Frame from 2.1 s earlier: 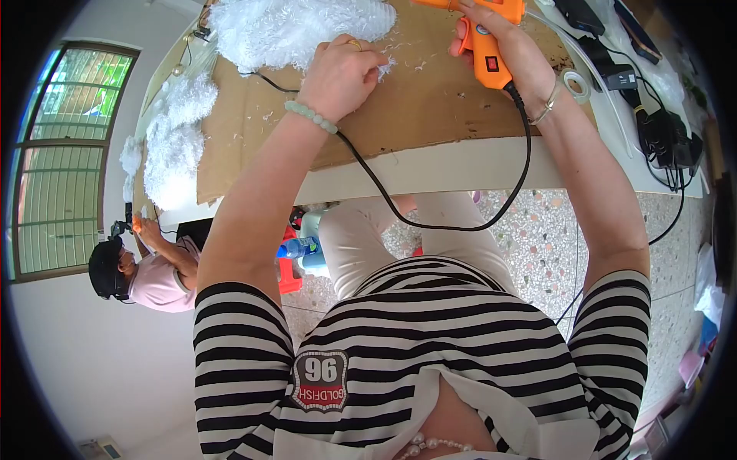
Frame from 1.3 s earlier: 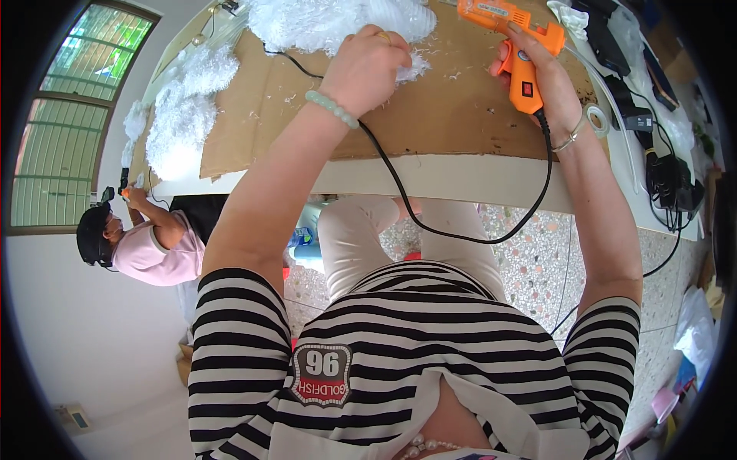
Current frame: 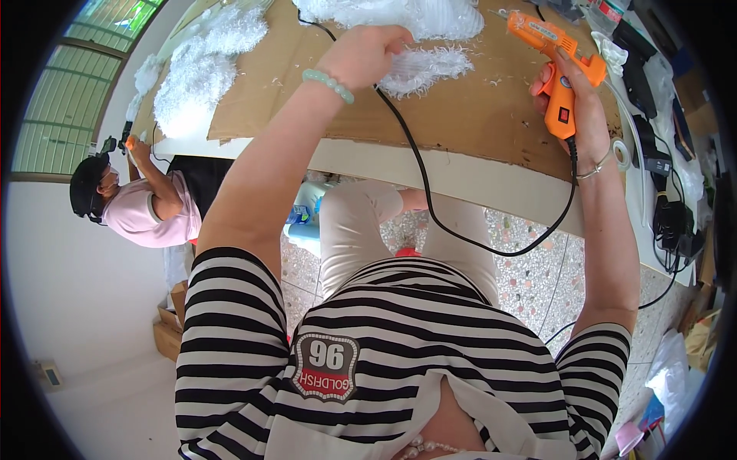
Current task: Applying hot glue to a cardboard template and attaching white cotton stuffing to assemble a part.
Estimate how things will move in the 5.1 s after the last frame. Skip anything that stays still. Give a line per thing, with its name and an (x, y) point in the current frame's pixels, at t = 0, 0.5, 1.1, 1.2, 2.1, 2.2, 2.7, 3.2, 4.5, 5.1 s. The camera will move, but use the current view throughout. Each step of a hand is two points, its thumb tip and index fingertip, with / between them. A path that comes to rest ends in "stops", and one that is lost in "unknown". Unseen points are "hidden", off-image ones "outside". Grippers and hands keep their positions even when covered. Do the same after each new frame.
orange hot glue gun: (560, 71) (559, 72) (559, 69) (559, 67) (572, 72) (572, 73) (576, 76) (568, 74) (560, 75) (558, 75)
white fluffy fabric piece: (421, 69) (421, 69) (439, 80) (437, 82) (139, 133) (140, 131) (155, 100) (210, 59) hidden hidden
left hand: (381, 43)/(405, 31) (394, 40)/(404, 26) (437, 85)/(435, 60) (437, 79)/(436, 59) (127, 135)/(131, 138) (127, 133)/(130, 135) (134, 104)/(132, 101) (205, 48)/(202, 39) (272, 45)/(265, 31) outside
right hand: (559, 54)/(539, 54) (562, 53)/(548, 69) (559, 55)/(549, 71) (562, 55)/(551, 73) (579, 62)/(566, 80) (579, 63)/(567, 82) (583, 65)/(570, 84) (578, 64)/(566, 86) (568, 63)/(556, 85) (566, 59)/(553, 80)

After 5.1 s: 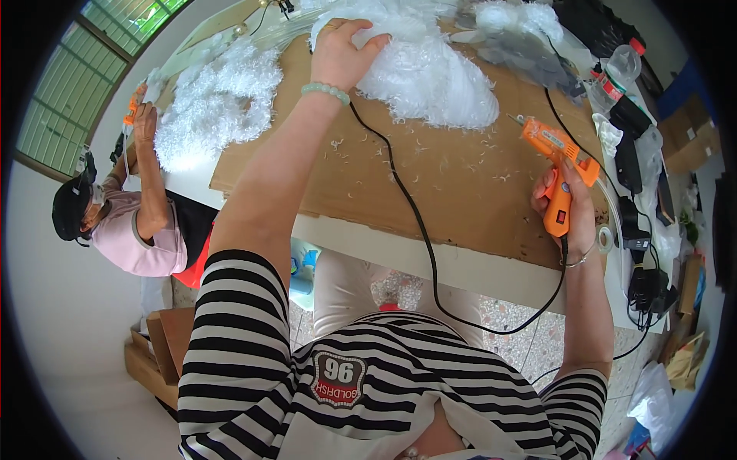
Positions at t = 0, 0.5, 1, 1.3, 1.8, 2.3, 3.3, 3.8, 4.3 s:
orange hot glue gun: (561, 172) (557, 170) (565, 164) (580, 159) (570, 166) stops
white fluffy fabric piece: (443, 92) (443, 92) (456, 108) (532, 120) (449, 172) (454, 158) (455, 176) (464, 174) (470, 185)
left hand: (378, 38)/(367, 20) outside (471, 80)/(466, 71) (544, 92)/(540, 81) (404, 160)/(446, 154) (473, 191)/(476, 184) (420, 155)/(442, 146) (495, 196)/(490, 195) (512, 121)/(518, 103)
right hand: (571, 157)/(555, 177) (561, 154)/(546, 177) (571, 152)/(556, 168) (582, 151)/(568, 154) (576, 150)/(562, 154) (574, 150)/(559, 157) (571, 147)/(555, 159) (572, 150)/(557, 152) (577, 148)/(561, 162)

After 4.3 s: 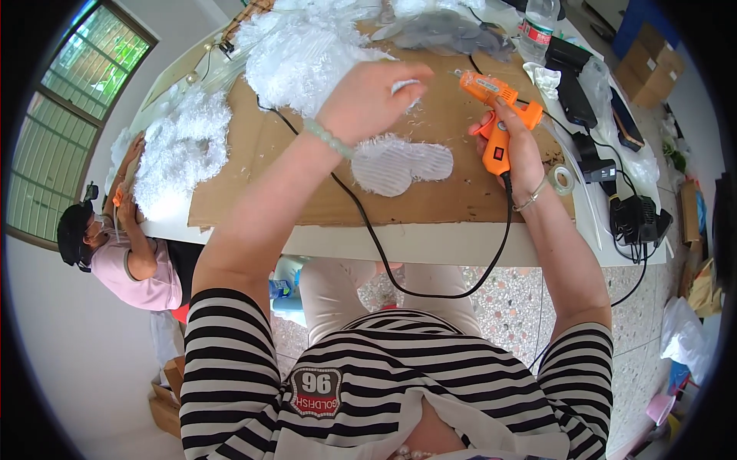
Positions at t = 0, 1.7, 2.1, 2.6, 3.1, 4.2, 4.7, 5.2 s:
orange hot glue gun: (500, 115) (497, 119) (498, 119) (500, 121) (501, 123) (498, 126) (456, 128) (454, 132)
clear plastic template: hidden (440, 32) (433, 71) (411, 175) (410, 162) (405, 161) (402, 160) (397, 158)
left hand: (421, 93)/(426, 76) (438, 28)/(436, 27) (386, 19)/(384, 21) (359, 170)/(361, 164) (371, 167)/(380, 159) (369, 158)/(372, 147) (373, 162)/(377, 147) (367, 159)/(370, 135)
right hand: (500, 97)/(488, 117) (495, 102)/(479, 111) (496, 102)/(483, 114) (498, 100)/(482, 119) (497, 101)/(481, 118) (492, 102)/(477, 120) (449, 110)/(435, 128) (448, 116)/(436, 138)

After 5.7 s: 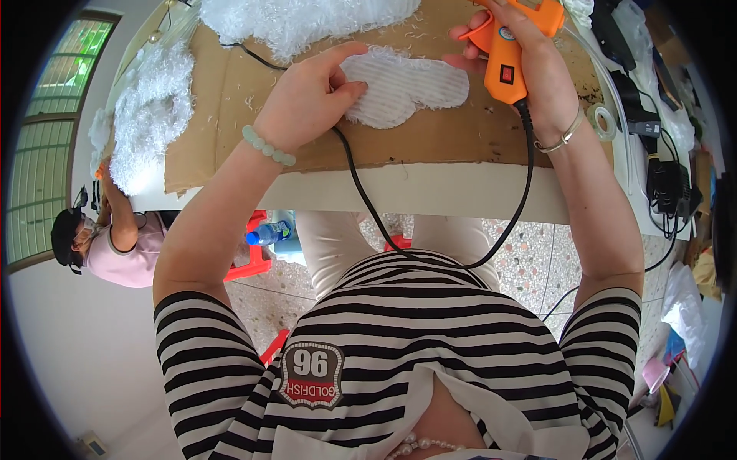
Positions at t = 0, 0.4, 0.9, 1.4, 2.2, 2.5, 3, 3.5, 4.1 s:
orange hot glue gun: (507, 29) (506, 34) (473, 43) (474, 46) (553, 97) (555, 91) (557, 98) (563, 104) (549, 105)
clear plastic template: (403, 83) (403, 81) (396, 81) (387, 83) stops
left hand: (359, 89)/(362, 54) (358, 88)/(362, 55) (354, 90)/(360, 52) (406, 171)/(411, 123) (414, 174)/(414, 129) (410, 175)/(406, 129) (404, 170)/(402, 125) (401, 163)/(398, 122) (402, 159)/(408, 115)
right hand: outside/(475, 17) outside/(472, 14) (458, 27)/(443, 54) (463, 26)/(444, 49) (539, 111)/(534, 108) (542, 109)/(536, 104) (547, 118)/(539, 116) (553, 127)/(543, 116) (537, 127)/(537, 120)

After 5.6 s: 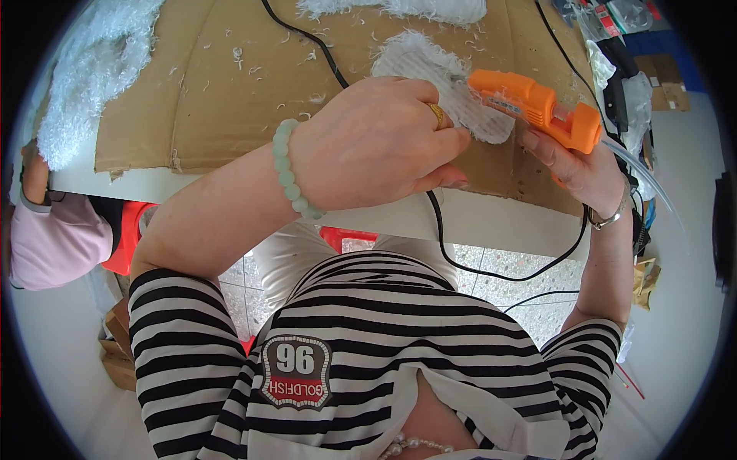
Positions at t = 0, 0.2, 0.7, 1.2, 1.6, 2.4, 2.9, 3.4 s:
orange hot glue gun: (539, 112) (543, 116) (541, 112) (525, 90) (525, 87) (498, 80) (502, 74) (514, 69)
left hand: (450, 177)/(438, 144) (451, 177)/(439, 144) (438, 178)/(452, 139) (447, 178)/(442, 142) (437, 178)/(444, 140) (431, 190)/(438, 152) stops
right hand: (526, 141)/(526, 125) (530, 146)/(529, 123) (525, 142)/(526, 121) (509, 118)/(515, 106) (509, 118)/(513, 104) (487, 117)/(490, 97) (489, 106)/(493, 92) (500, 100)/(507, 91)

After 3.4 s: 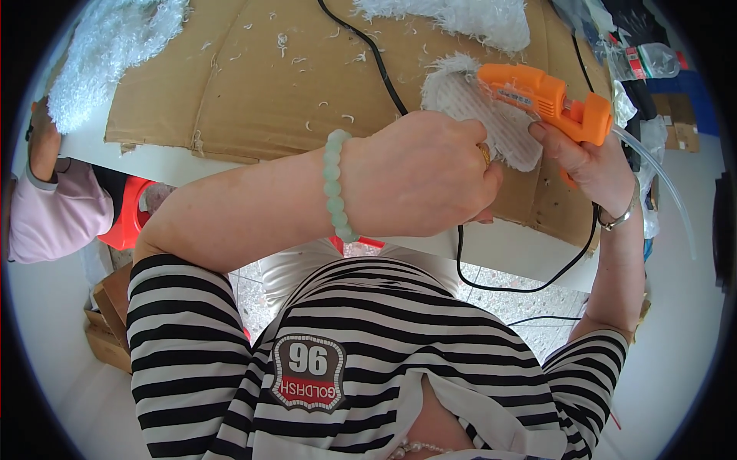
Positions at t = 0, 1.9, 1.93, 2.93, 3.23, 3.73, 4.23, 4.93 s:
orange hot glue gun: (549, 103) (593, 152) (589, 151) (582, 152) (583, 153) (594, 164) (598, 169) (584, 128)
white fluffy fabric piece: (480, 112) (489, 113) (489, 113) (496, 130) (501, 133) (508, 139) (516, 140) (483, 124)
left hand: (457, 212)/(464, 177) (470, 209)/(466, 178) (469, 209)/(465, 179) (477, 93)/(513, 97) (493, 99)/(529, 106) (498, 115)/(525, 116) (497, 122)/(513, 126) (465, 67)/(495, 84)
right hand: (533, 132)/(539, 122) (610, 145)/(574, 142) (606, 143)/(571, 142) (595, 137)/(569, 136) (595, 139)/(569, 136) (605, 150)/(583, 148) (611, 153)/(588, 146) (591, 103)/(572, 91)

